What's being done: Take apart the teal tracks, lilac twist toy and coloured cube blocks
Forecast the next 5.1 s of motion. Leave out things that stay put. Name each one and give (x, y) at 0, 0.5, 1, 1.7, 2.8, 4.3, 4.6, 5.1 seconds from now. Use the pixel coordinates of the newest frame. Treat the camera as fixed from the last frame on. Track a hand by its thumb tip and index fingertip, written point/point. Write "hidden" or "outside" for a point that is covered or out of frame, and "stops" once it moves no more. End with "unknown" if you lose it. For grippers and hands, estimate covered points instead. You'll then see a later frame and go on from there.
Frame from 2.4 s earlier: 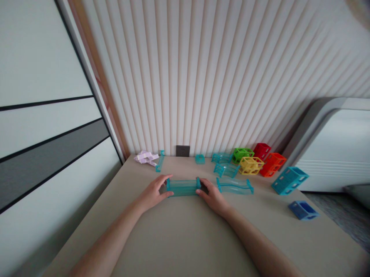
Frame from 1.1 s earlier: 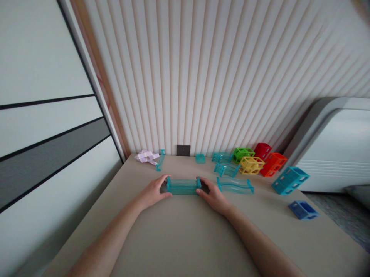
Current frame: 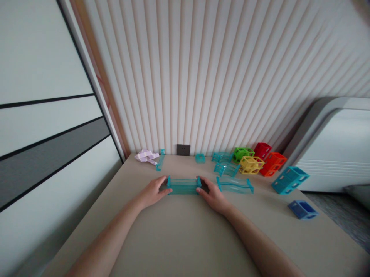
straight translucent teal track: (161, 160) (161, 160) (161, 160) (161, 160) (160, 166) (187, 185) (188, 184) (185, 180)
left hand: (171, 189)/(170, 183) (171, 189)/(170, 183) (169, 188)/(170, 178) (154, 179)/(161, 166) (157, 173)/(158, 170) (167, 187)/(174, 187) (171, 190)/(176, 186) (169, 184)/(176, 178)
right hand: (197, 189)/(196, 178) (197, 188)/(196, 178) (197, 194)/(199, 172) (197, 194)/(197, 173) (196, 193)/(196, 174) (203, 196)/(198, 179) (202, 191)/(199, 178) (198, 186)/(196, 173)

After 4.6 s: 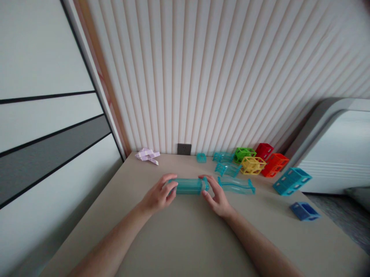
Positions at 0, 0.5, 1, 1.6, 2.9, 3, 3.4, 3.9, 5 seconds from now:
straight translucent teal track: (190, 184) (186, 180) stops
left hand: (172, 189)/(177, 185) (170, 183)/(177, 178) (175, 188)/(179, 180) (173, 185)/(177, 178) (173, 185)/(174, 173) (173, 185)/(174, 174) (172, 183)/(171, 169) (173, 185)/(170, 167) (171, 186)/(171, 173)
right hand: (203, 191)/(200, 178) (199, 186)/(198, 173) (201, 182)/(198, 169) (200, 182)/(197, 170) (200, 184)/(198, 172) (200, 183)/(197, 171) (200, 183)/(197, 173) (200, 184)/(197, 173) (196, 190)/(196, 180)

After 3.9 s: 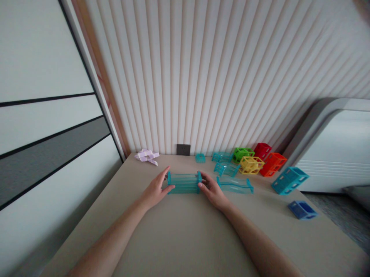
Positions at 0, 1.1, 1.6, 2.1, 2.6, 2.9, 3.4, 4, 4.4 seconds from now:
left hand: (172, 184)/(169, 167) (171, 186)/(170, 173) (172, 188)/(171, 176) (173, 188)/(172, 181) (172, 188)/(172, 180) stops
right hand: (199, 183)/(196, 172) (196, 190)/(195, 179) (195, 190)/(195, 180) (195, 188)/(194, 180) (195, 194)/(193, 182) (194, 193)/(194, 182) (195, 191)/(194, 182) (197, 188)/(195, 175) (199, 185)/(197, 174)

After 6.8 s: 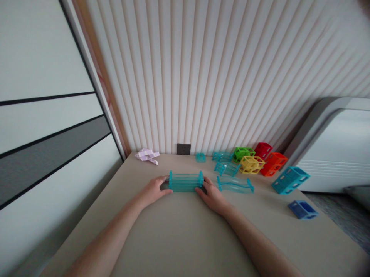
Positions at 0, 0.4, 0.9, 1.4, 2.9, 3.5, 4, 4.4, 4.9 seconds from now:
stack of straight teal tracks: (186, 186) (186, 186) (186, 186) (186, 185) (200, 166) stops
straight translucent teal track: (186, 177) (186, 176) (186, 176) (187, 176) (200, 158) stops
left hand: (171, 191)/(173, 179) (171, 190)/(172, 179) (171, 190)/(172, 179) (172, 189)/(172, 180) (191, 168)/(188, 162) stops
right hand: (196, 189)/(193, 185) (196, 188)/(195, 183) (197, 188)/(195, 184) (205, 208)/(202, 195) (221, 210)/(211, 202) (221, 171)/(216, 159) (225, 174)/(216, 162) (227, 175)/(220, 165) (228, 174)/(219, 163)

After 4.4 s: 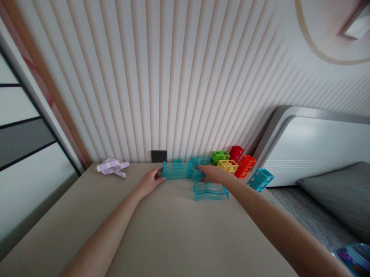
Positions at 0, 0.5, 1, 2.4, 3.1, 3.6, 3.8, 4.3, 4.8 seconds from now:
curved translucent teal track: (199, 175) (199, 175) (199, 175) (201, 174) (201, 175) (201, 175) (201, 175) (190, 182) (190, 182)
right hand: (204, 182)/(197, 171) (204, 180)/(196, 169) (205, 180)/(198, 171) (205, 180)/(200, 168) (203, 175)/(202, 170) (204, 178)/(198, 167) (207, 179)/(200, 165) (180, 173)/(174, 162) (174, 177)/(167, 169)

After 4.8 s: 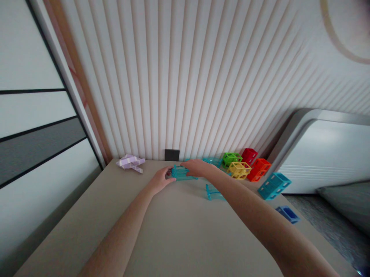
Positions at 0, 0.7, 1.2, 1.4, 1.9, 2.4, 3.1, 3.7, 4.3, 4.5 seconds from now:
right hand: (187, 176)/(180, 167) (185, 174)/(178, 164) (185, 174)/(178, 165) (186, 175)/(178, 165) (182, 175)/(178, 165) (198, 174)/(190, 160) (200, 174)/(193, 165) (181, 227)/(175, 226) (186, 216)/(180, 215) (185, 215)/(180, 215)

